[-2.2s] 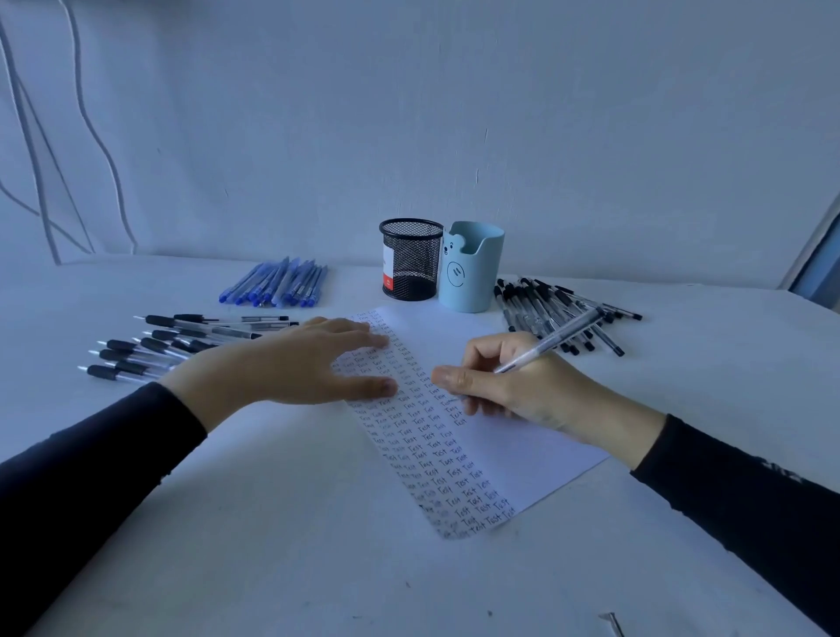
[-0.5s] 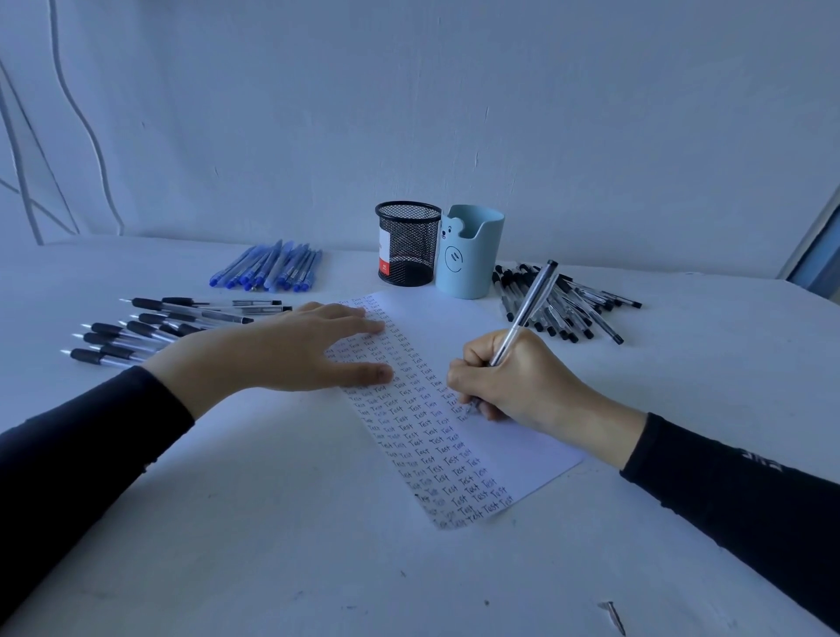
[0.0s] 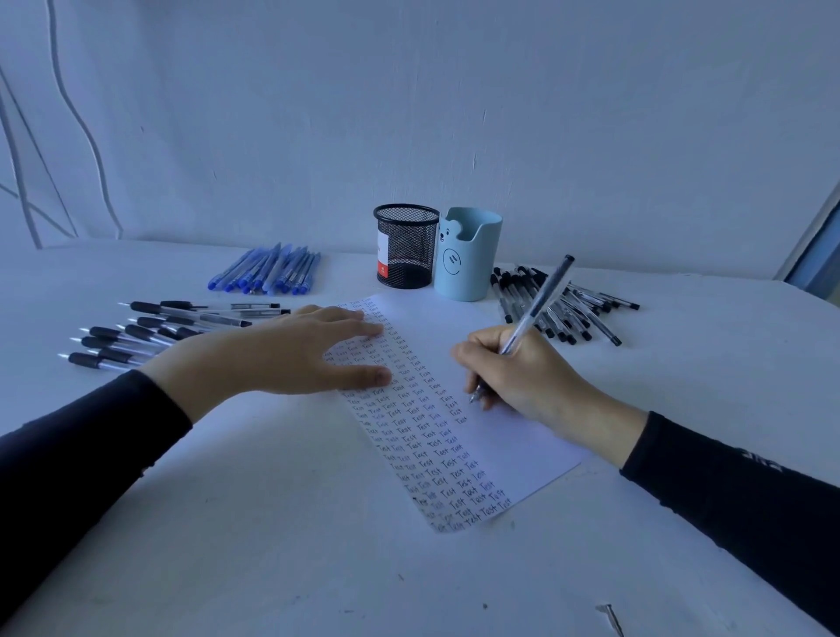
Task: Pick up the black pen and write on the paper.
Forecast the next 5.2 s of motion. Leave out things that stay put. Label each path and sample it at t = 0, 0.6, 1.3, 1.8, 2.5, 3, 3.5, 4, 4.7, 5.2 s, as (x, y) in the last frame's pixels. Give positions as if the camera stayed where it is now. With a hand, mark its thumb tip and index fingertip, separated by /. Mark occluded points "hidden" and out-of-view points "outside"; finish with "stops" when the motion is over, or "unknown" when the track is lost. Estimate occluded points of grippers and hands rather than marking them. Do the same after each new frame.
black pen with clear barrel: (522, 328) (499, 317) (573, 281) hidden hidden hidden hidden hidden hidden hidden
black pen with clear barrel: (217, 306) (217, 306) (217, 306) (237, 293) (264, 276) (384, 349) (537, 302) (555, 321) (517, 341) (517, 344)
left hand: (391, 374)/(387, 328) (386, 376)/(385, 327) (384, 375)/(386, 326) (356, 313)/(356, 298) (291, 273)/(305, 273) (356, 305)/(378, 289) (394, 367)/(400, 330) (393, 372)/(400, 338) stops
right hand: (452, 350)/(477, 385) (495, 277)/(459, 280) (563, 282)/(555, 266) (526, 306)/(511, 286) (491, 330)/(470, 314) (424, 368)/(427, 346) (533, 231)/(495, 262) (516, 238)/(468, 284) (438, 376)/(488, 397) (448, 384)/(490, 403)

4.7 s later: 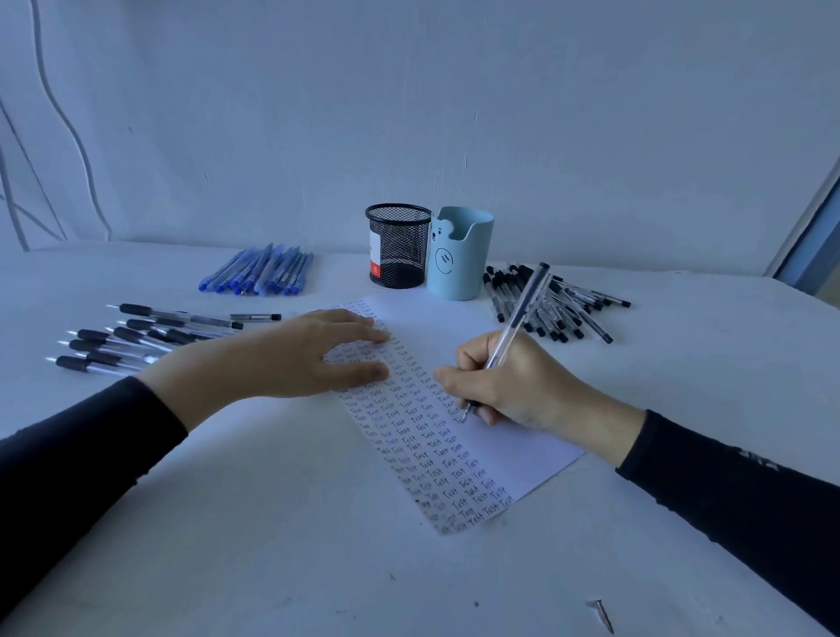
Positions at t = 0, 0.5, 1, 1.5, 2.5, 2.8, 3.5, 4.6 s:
black pen with clear barrel: (507, 340) (507, 343) (505, 343) (508, 340) (513, 313) (514, 317) (544, 291) hidden
black pen with clear barrel: (175, 317) (175, 317) (175, 317) (175, 317) (175, 317) (175, 317) hidden (205, 307)
left hand: (384, 370)/(394, 337) (386, 371)/(395, 337) (385, 371)/(395, 336) (386, 372)/(394, 338) (387, 372)/(394, 336) (384, 373)/(393, 338) (386, 370)/(393, 337) (261, 310)/(268, 308)
right hand: (430, 376)/(479, 396) (440, 384)/(481, 402) (446, 390)/(486, 402) (445, 381)/(487, 397) (493, 273)/(450, 304) (485, 283)/(461, 309) (528, 290)/(515, 285) (471, 339)/(456, 334)

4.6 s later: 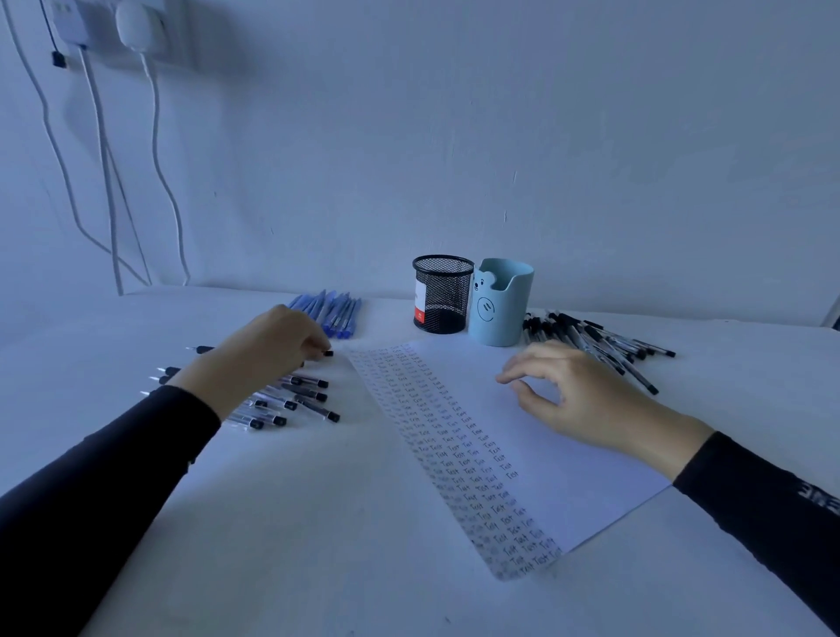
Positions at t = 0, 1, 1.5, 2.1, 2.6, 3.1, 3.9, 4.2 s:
black pen with clear barrel: (273, 349) (535, 341) (592, 364) (557, 398) (571, 412) stops
left hand: (317, 352)/(323, 350) (423, 394)/(420, 370) (425, 416)/(417, 365) stops
right hand: (514, 386)/(499, 381) (551, 296)/(539, 305) (585, 286)/(537, 325) (501, 391)/(478, 404) (488, 421)/(529, 455) (490, 426)/(533, 461) (494, 429)/(531, 469) (497, 427)/(529, 467)

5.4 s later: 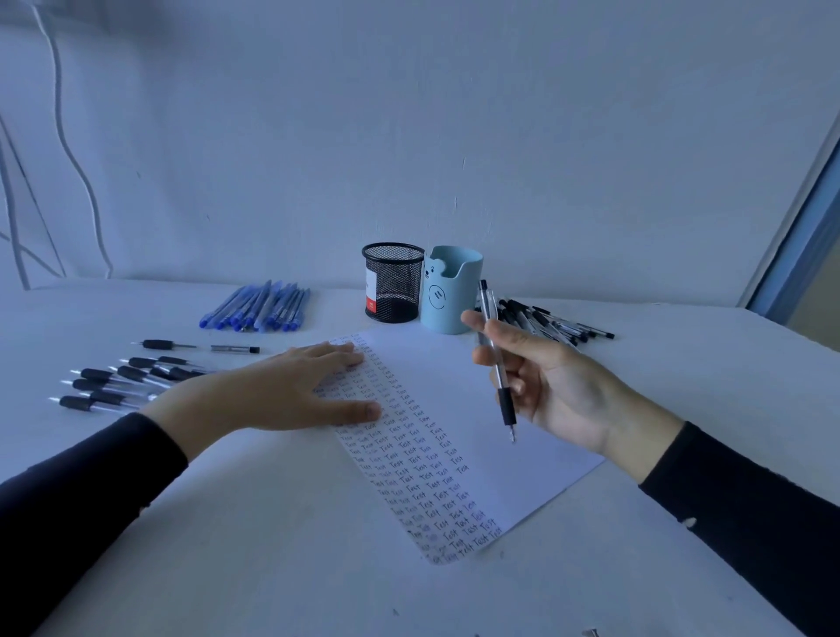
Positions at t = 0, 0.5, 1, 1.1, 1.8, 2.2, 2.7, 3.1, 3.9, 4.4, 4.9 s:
black pen with clear barrel: (497, 359) (562, 310) hidden hidden hidden hidden hidden hidden hidden hidden hidden
black pen with clear barrel: (196, 347) (196, 347) (196, 347) (196, 347) (347, 363) (369, 385) (534, 353) (534, 358) (509, 397) stops
left hand: (376, 412)/(367, 356) (375, 412)/(368, 356) (365, 365)/(361, 337) (322, 347)/(331, 321) (385, 369)/(398, 357) (350, 334)/(358, 320) (378, 423)/(378, 365) stops
right hand: (486, 330)/(457, 326) (557, 314)/(549, 304) (495, 338)/(482, 341) (477, 355)/(463, 359) (476, 360)/(462, 361) (404, 400)/(405, 385) (527, 261)/(468, 285) (496, 305)/(461, 299) (436, 416)/(487, 439) (443, 427)/(491, 441) (443, 430)/(490, 442)

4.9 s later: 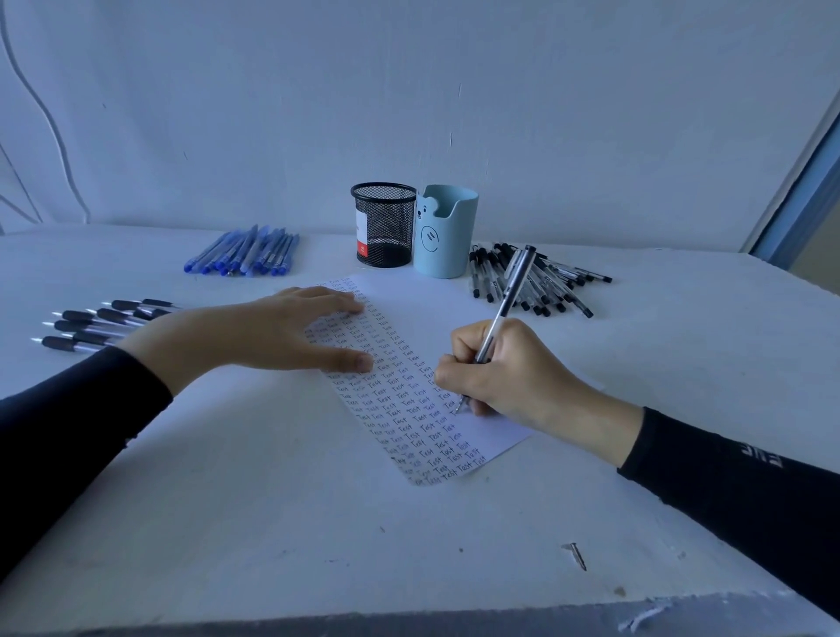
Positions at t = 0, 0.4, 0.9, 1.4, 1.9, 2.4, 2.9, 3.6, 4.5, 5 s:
black pen with clear barrel: (496, 326) (497, 326) (504, 319) (483, 299) (505, 290) (519, 296) (587, 199) (586, 272) hidden hidden
left hand: (363, 362)/(366, 307) (364, 361)/(366, 306) (363, 362)/(366, 307) (365, 363)/(366, 307) (364, 362)/(366, 306) (364, 363)/(367, 307) (363, 360)/(367, 306) (364, 360)/(368, 306) (238, 317)/(242, 306) (265, 268)/(273, 254)
right hand: (433, 367)/(479, 376) (435, 363)/(480, 375) (444, 349)/(479, 370) (473, 284)/(456, 299) (488, 263)/(463, 259) (504, 281)/(496, 275) (582, 208)/(597, 198) (550, 264)/(542, 272) (445, 318)/(433, 321) (446, 318)/(433, 322)

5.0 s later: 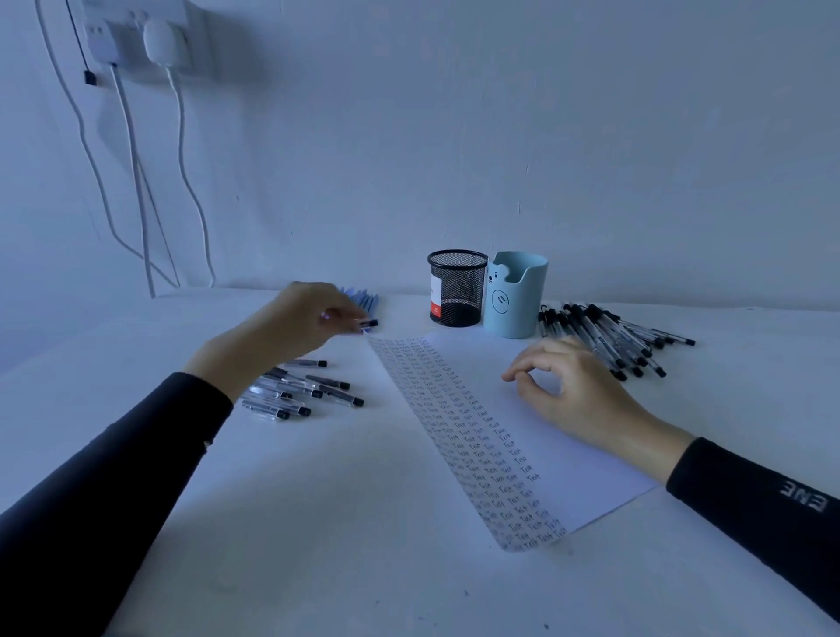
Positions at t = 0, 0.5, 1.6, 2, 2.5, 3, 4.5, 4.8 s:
black pen with clear barrel: (328, 322) (444, 392) (579, 326) (588, 397) (586, 402) (586, 404) (563, 399) (551, 326)
left hand: (355, 329)/(362, 317) (451, 379)/(453, 357) (445, 416)/(443, 371) stops
right hand: (519, 380)/(506, 384) (479, 417)/(477, 391) (568, 305)/(507, 324) (512, 405)/(524, 411) (509, 432)/(557, 456) (508, 442)/(559, 464) (524, 362)/(517, 388) (537, 301)/(507, 317)

